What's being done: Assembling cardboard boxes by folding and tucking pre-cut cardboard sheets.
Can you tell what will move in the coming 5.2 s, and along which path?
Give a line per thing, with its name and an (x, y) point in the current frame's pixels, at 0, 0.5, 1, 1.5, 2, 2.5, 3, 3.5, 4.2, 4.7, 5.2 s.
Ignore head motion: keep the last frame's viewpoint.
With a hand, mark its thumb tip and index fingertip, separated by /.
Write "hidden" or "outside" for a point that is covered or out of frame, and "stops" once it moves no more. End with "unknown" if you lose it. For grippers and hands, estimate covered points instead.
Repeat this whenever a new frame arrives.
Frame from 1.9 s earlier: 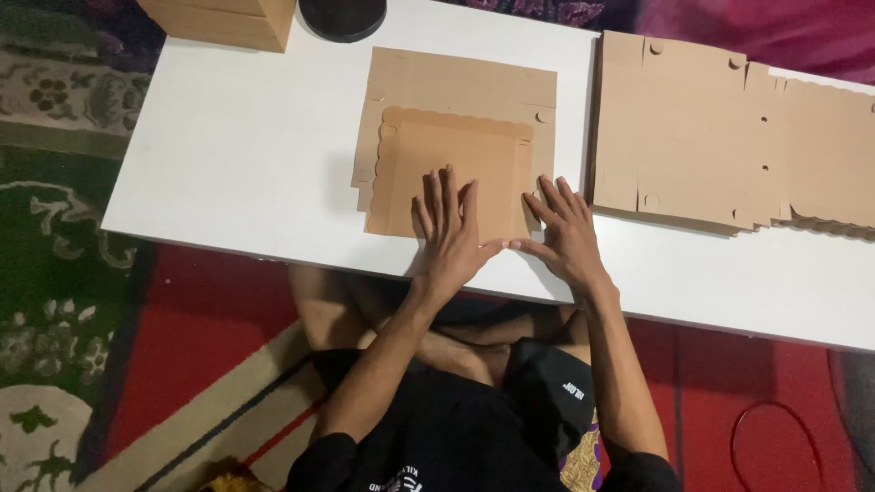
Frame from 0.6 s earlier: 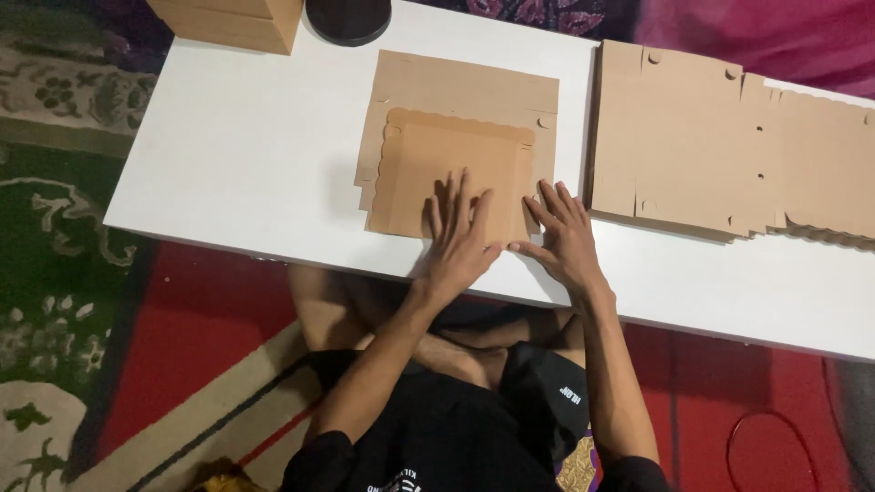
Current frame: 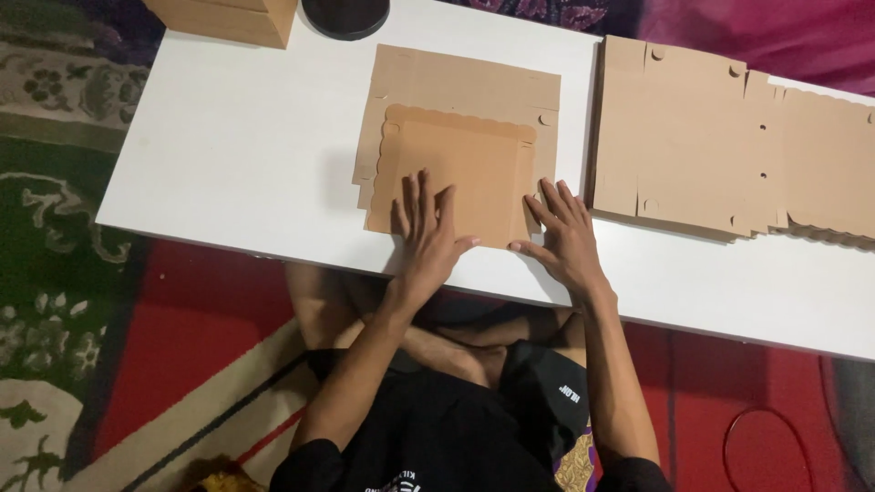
left hand: (478, 240)/(452, 188) (395, 230)/(352, 182) (443, 232)/(419, 184) (502, 244)/(483, 189) (428, 235)/(389, 176) (404, 227)/(372, 173) (511, 243)/(496, 189) (502, 241)/(476, 179) (401, 231)/(355, 177) (472, 231)/(455, 177) (509, 238)/(492, 183)

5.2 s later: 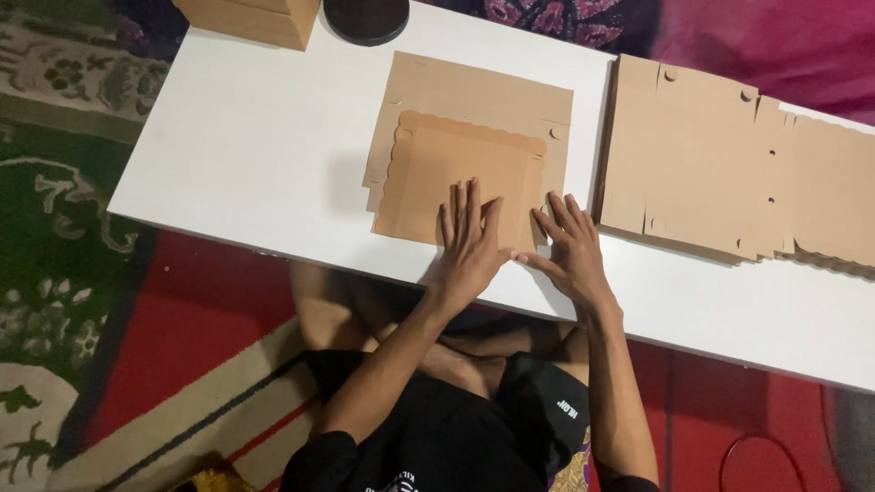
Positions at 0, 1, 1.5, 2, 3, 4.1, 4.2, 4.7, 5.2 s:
left hand: (513, 253)/(498, 199) (395, 235)/(343, 177) (499, 250)/(477, 189) (506, 254)/(485, 197) (403, 235)/(353, 177) (499, 253)/(482, 197) (490, 251)/(471, 195) (415, 237)/(384, 182) (442, 246)/(424, 203)

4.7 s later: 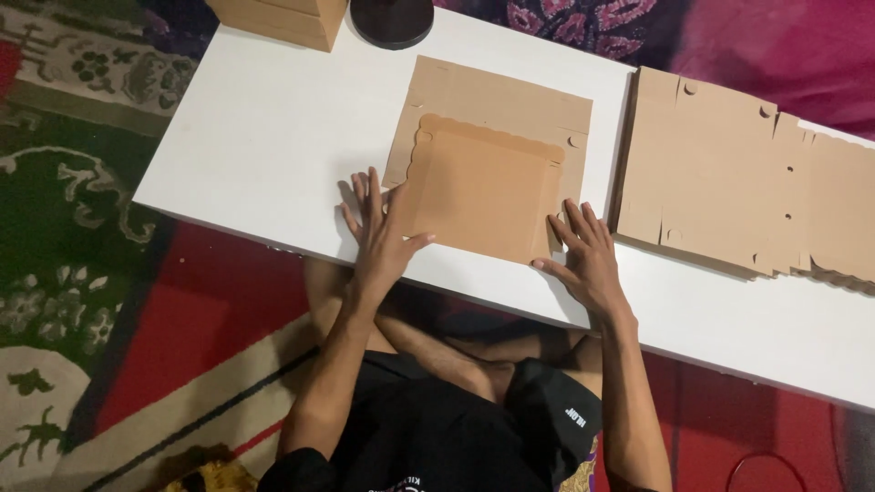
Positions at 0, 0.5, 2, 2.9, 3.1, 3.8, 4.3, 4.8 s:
left hand: (433, 239)/(406, 184) (460, 250)/(444, 206) (413, 234)/(374, 182) (506, 257)/(488, 199) (483, 254)/(456, 189) (411, 236)/(378, 179) (529, 260)/(521, 203) (489, 253)/(460, 192)

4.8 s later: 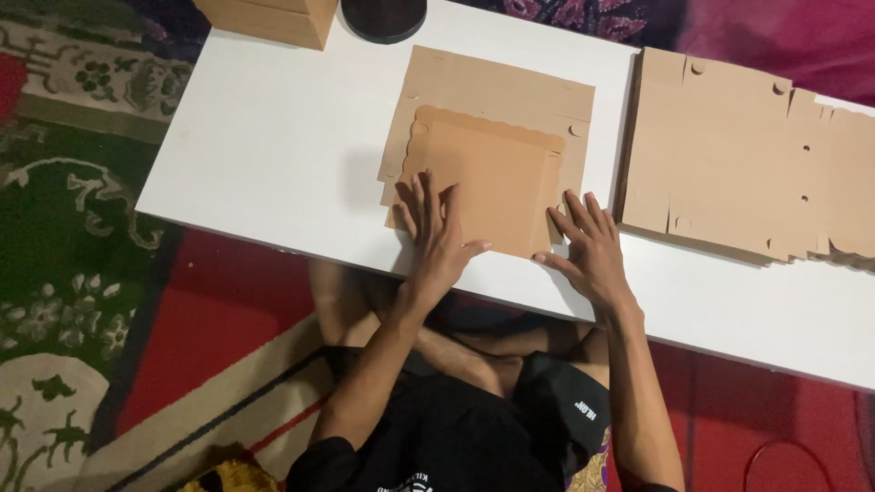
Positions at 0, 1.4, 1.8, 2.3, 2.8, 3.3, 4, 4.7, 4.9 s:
left hand: (490, 247)/(458, 187) (517, 252)/(493, 195) (468, 241)/(432, 183) (415, 228)/(371, 181) (534, 250)/(521, 197) (513, 249)/(488, 190) (413, 227)/(359, 174) (534, 248)/(518, 196) (526, 247)/(506, 194)

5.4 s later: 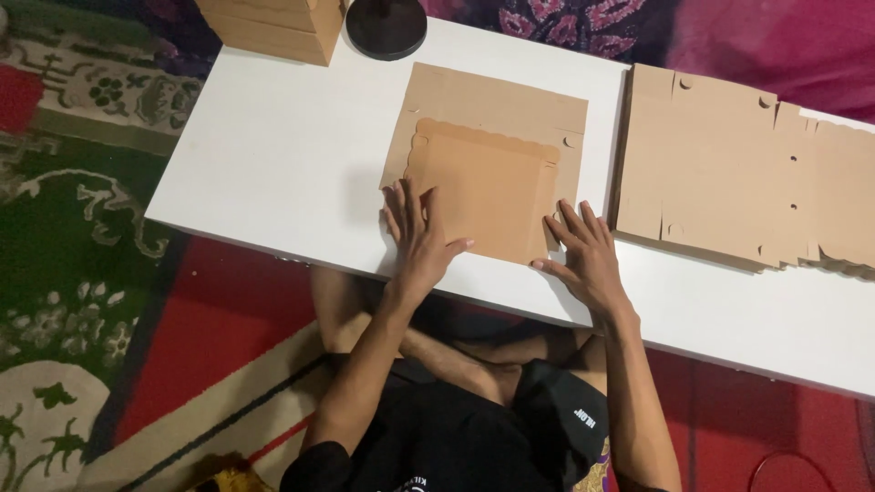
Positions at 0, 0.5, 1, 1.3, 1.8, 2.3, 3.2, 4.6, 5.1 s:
folded brown cardboard box blank: (484, 163) (483, 164) (482, 163) (485, 163) (483, 162) (484, 163) (483, 162) (501, 167) (498, 170)
left hand: (471, 244)/(437, 189) (410, 232)/(363, 185) (529, 256)/(512, 204) (519, 255)/(495, 201) (453, 243)/(411, 194) (411, 235)/(359, 188) (519, 254)/(496, 198) (441, 252)/(426, 222) (434, 255)/(430, 216)
right hand: (527, 262)/(544, 217) (527, 261)/(543, 216) (528, 260)/(544, 216) (529, 261)/(544, 215) (528, 262)/(542, 215) (528, 261)/(543, 215) (527, 262)/(543, 217) (459, 257)/(467, 248) (446, 262)/(464, 252)

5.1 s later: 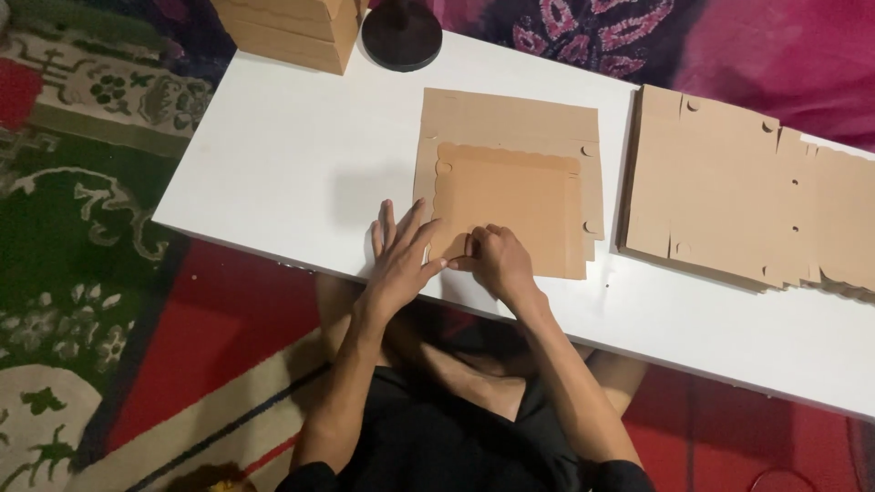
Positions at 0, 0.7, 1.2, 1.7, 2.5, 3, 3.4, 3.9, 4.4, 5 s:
right hand: (454, 271)/(472, 261) (556, 282)/(584, 279) (491, 275)/(499, 262) (451, 273)/(471, 264) (552, 282)/(584, 281) (491, 272)/(503, 264) (459, 274)/(473, 264) (458, 270)/(470, 263) (535, 278)/(564, 274) (501, 275)/(508, 267)

